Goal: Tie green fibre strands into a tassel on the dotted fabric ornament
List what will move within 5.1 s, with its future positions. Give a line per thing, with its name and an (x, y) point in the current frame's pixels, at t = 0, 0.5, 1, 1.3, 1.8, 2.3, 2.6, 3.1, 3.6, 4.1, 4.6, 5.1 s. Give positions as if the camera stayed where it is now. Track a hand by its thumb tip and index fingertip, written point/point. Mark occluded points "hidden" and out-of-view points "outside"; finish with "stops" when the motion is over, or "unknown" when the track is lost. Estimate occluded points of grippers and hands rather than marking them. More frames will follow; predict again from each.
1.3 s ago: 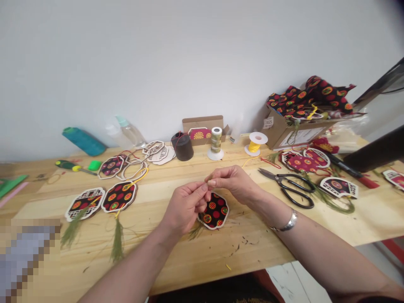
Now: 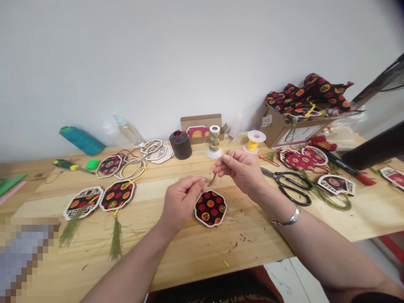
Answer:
green fibre strand bundle: (210, 183) (206, 186) (204, 190) (200, 192) (205, 196) (206, 207) (207, 209) (208, 211) (209, 214) (209, 215) (209, 211) (208, 211)
left hand: (205, 183)/(209, 181) (211, 187)/(210, 196) (208, 183)/(205, 194) (207, 182)/(208, 187) (204, 185)/(209, 184) (206, 190)/(210, 187) (207, 190)/(211, 189) (203, 185)/(206, 184) (207, 188)/(208, 189) (212, 190)/(212, 193) (210, 187)/(211, 189) (206, 183)/(208, 185)
right hand: (222, 156)/(222, 164) (207, 191)/(209, 195) (206, 202)/(208, 208) (206, 208)/(207, 214) (207, 222)/(208, 229) (214, 244)/(214, 249) (216, 248)/(213, 254) (213, 212)/(220, 223) (206, 196)/(199, 190) (205, 185)/(208, 187) (213, 171)/(217, 179) (297, 188)/(291, 186)

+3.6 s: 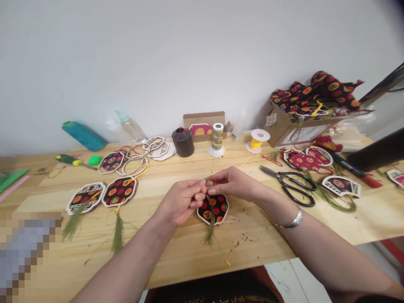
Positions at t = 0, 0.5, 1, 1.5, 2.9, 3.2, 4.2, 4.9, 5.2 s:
green fibre strand bundle: (211, 212) (211, 213) (211, 209) (210, 209) (206, 201) (209, 203) (203, 200) (191, 196) (193, 193)
black scissors: (288, 182) (288, 182) (288, 182) (285, 179) (239, 186) (238, 186) (239, 190) (263, 168) (257, 172)
left hand: (210, 186)/(211, 187) (215, 188)/(215, 191) (213, 185)/(213, 187) (209, 181)/(211, 183) (200, 175)/(203, 175) (206, 178)/(208, 180) (199, 173)/(200, 175) (188, 168)/(190, 168) (197, 174)/(200, 176)
right hand: (209, 194)/(201, 188) (208, 183)/(210, 185) (216, 169)/(219, 178) (300, 188)/(294, 185) (233, 177)/(235, 203) (232, 177)/(234, 205) (236, 196)/(243, 206) (263, 172)/(272, 175) (252, 164)/(255, 168)

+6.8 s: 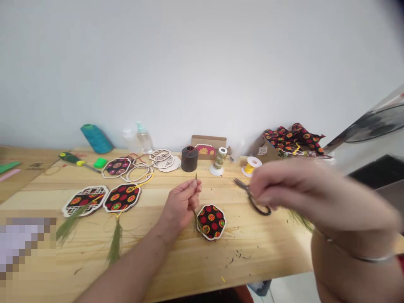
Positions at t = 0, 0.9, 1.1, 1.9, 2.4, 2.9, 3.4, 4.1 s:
green fibre strand bundle: (195, 207) (204, 200) (203, 199) (211, 197) (212, 196) (209, 195) (212, 196) (216, 195)
left hand: (202, 182)/(202, 184) (211, 190)/(214, 195) (209, 188)/(212, 192) (215, 195)/(219, 198) (216, 197)/(218, 201) (214, 195)/(214, 203) (215, 198)/(215, 209) (219, 198)/(222, 202)

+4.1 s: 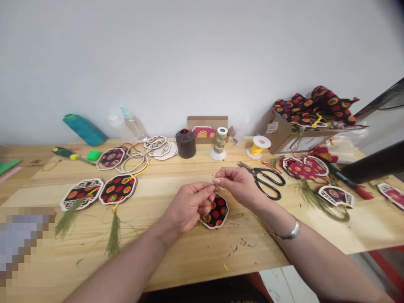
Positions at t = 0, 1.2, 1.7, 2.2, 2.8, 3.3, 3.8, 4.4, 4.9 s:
green fibre strand bundle: (213, 183) (202, 176) (194, 169) (189, 165) (204, 182) (211, 181) (209, 192) (205, 185) (196, 182)
left hand: (216, 187)/(220, 191) (203, 177)/(202, 164) (185, 165)/(186, 167) (179, 161)/(178, 162) (168, 161)/(173, 153) (211, 185)/(215, 175) (211, 191)/(209, 201) (209, 186)/(209, 194) (202, 176)/(205, 180)
right hand: (213, 180)/(217, 184) (208, 183)/(203, 188) (217, 172)/(216, 176) (223, 165)/(224, 169) (219, 173)/(217, 178) (218, 180)/(213, 185) (215, 189)/(212, 194) (217, 174)/(211, 176) (235, 89)/(231, 88)

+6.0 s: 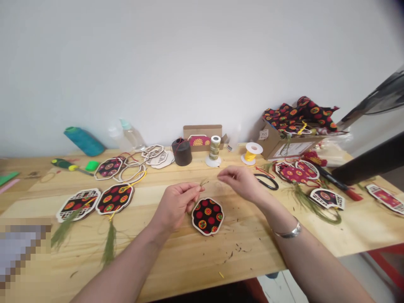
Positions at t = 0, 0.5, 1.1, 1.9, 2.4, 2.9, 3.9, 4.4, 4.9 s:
green fibre strand bundle: (199, 189) (192, 193) (184, 197) (200, 191) (201, 188) (201, 187) (206, 192) (189, 188) (189, 188)
black scissors: (262, 179) (253, 182) (230, 203) (231, 196) (231, 194) (230, 193) (236, 215) (266, 179) (266, 186)
left hand: (202, 188)/(203, 191) (198, 184)/(199, 187) (192, 179)/(194, 183) (202, 188)/(205, 193) (203, 189)/(205, 193) (202, 188)/(203, 194) (207, 191)/(206, 199) (193, 179)/(191, 184) (194, 181)/(192, 187)
right hand: (222, 176)/(220, 178) (263, 190)/(261, 186) (239, 187)/(224, 223) (233, 186)/(226, 216) (231, 188)/(230, 212) (230, 187)/(231, 210) (251, 210)/(242, 234) (261, 185)/(272, 188) (222, 181)/(222, 184)

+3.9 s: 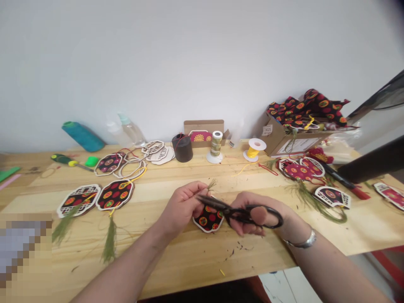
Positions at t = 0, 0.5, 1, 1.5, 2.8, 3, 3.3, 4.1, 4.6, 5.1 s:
green fibre strand bundle: (207, 189) (189, 185) (190, 185) (191, 188) (204, 187) (205, 186) (205, 186) (206, 188) (206, 184) (205, 182)
black scissors: (239, 214) (269, 176) (271, 183) stops
left hand: (208, 188)/(207, 196) (193, 175)/(191, 180) (195, 177)/(193, 183) (195, 177)/(194, 183) (205, 185)/(204, 194) (206, 185)/(205, 192) (206, 186)/(206, 192) (207, 188)/(207, 198) (207, 186)/(207, 193) (204, 185)/(205, 191)
right hand: (255, 209)/(244, 233) (264, 182)/(276, 185) (224, 178)/(223, 181) (202, 195)/(202, 191) (213, 187)/(211, 190) (213, 186)/(212, 189) (212, 182)/(214, 186) (211, 187)/(210, 191) (213, 181)/(213, 185) (219, 170)/(218, 179)

